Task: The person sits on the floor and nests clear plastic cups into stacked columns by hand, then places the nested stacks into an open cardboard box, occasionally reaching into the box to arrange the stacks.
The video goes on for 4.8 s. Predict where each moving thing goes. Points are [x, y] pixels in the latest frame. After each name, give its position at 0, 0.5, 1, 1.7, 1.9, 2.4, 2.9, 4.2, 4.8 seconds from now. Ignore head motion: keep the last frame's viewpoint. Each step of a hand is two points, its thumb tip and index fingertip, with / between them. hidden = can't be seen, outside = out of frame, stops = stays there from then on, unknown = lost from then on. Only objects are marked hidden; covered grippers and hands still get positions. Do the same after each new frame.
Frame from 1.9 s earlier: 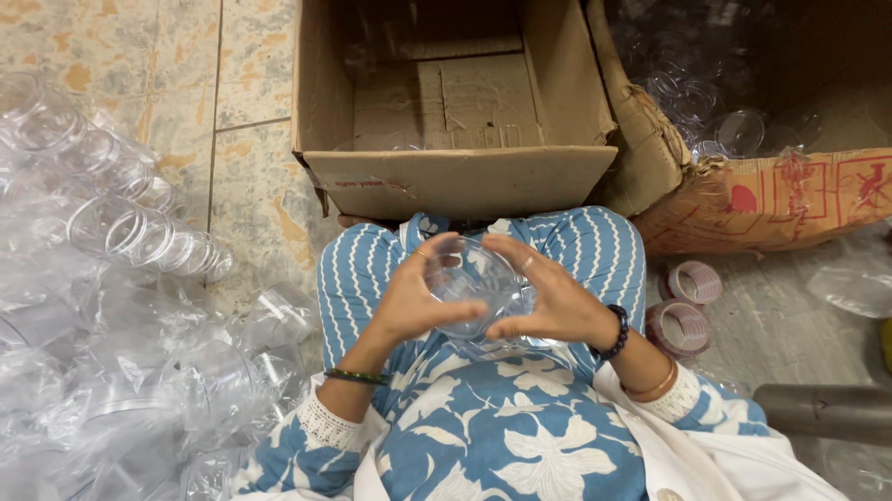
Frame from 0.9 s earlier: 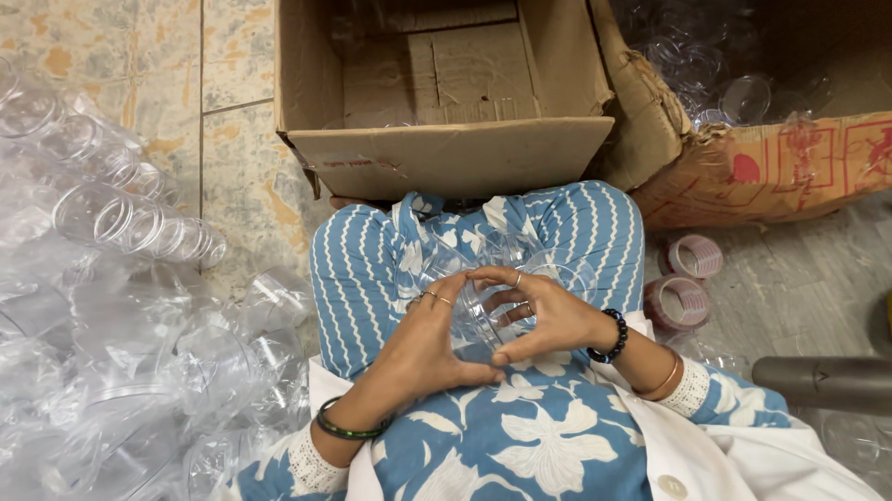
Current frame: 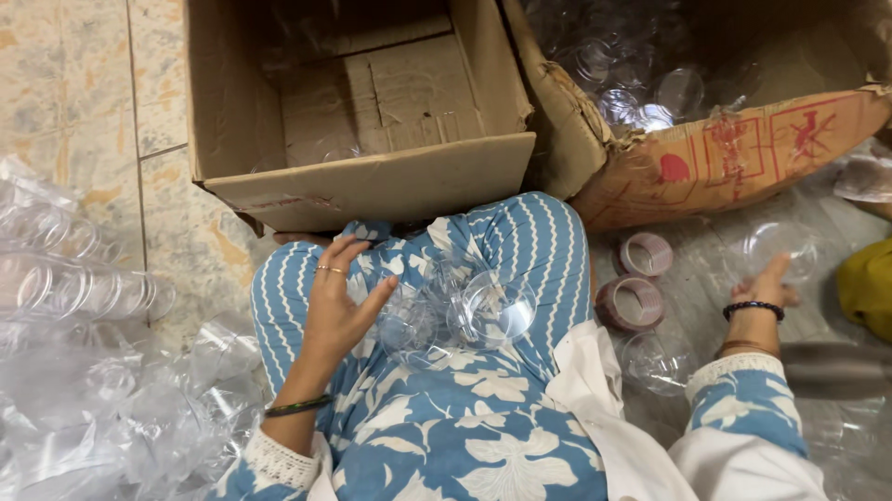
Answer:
clear plastic cup with lid: [774, 252] [751, 252] stops
clear plastic cup: [410, 320] [436, 309] [455, 272] [440, 275] [416, 283] [433, 296] [423, 291] [349, 284] [351, 285]
clear round plastic lid: [499, 306] [499, 306] [495, 269] [490, 270] [458, 278] [448, 294] [432, 291] [352, 282] [353, 282]
left hand: [396, 283]/[365, 245] [455, 318]/[456, 275] [469, 239]/[474, 240] [467, 314]/[424, 235] [441, 324]/[392, 241] [454, 340]/[418, 247] [448, 333]/[402, 244] [381, 312]/[331, 258] [382, 306]/[325, 267]
right hand: [797, 235]/[798, 278] [732, 225]/[768, 226] [471, 298]/[491, 219] [483, 310]/[500, 227] [444, 322]/[455, 233] [439, 347]/[435, 259] [413, 331]/[418, 245] [357, 312]/[332, 260] [354, 313]/[336, 253]

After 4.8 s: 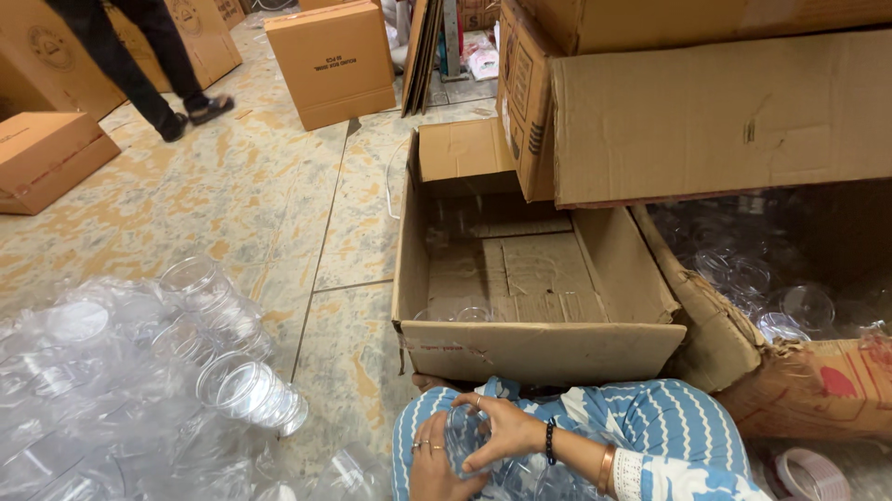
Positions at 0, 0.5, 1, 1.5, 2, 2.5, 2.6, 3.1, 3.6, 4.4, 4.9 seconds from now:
clear plastic cup: [466, 438] [467, 433] [457, 427] [461, 424] [455, 418] [457, 426] [455, 424] [771, 396] outside outside outside
clear round plastic lid: [471, 436] [473, 431] [460, 425] [465, 421] [458, 416] [461, 424] [460, 423] [779, 390] outside outside outside
left hand: [483, 471]/[440, 414] [485, 468]/[445, 409] [477, 463]/[440, 395] [476, 468]/[438, 401] [479, 458]/[443, 392] [479, 466]/[438, 396] [476, 465]/[444, 396] [539, 452]/[499, 378] [455, 438]/[432, 406] [490, 467]/[482, 480] [539, 421]/[524, 393]
right hand: [470, 471]/[456, 403] [465, 457]/[459, 398] [472, 464]/[448, 393] [466, 459]/[453, 391] [467, 456]/[450, 392] [463, 469]/[445, 393] [459, 461]/[442, 388] [807, 438]/[784, 409] outside [587, 417]/[581, 407] outside/[613, 454]

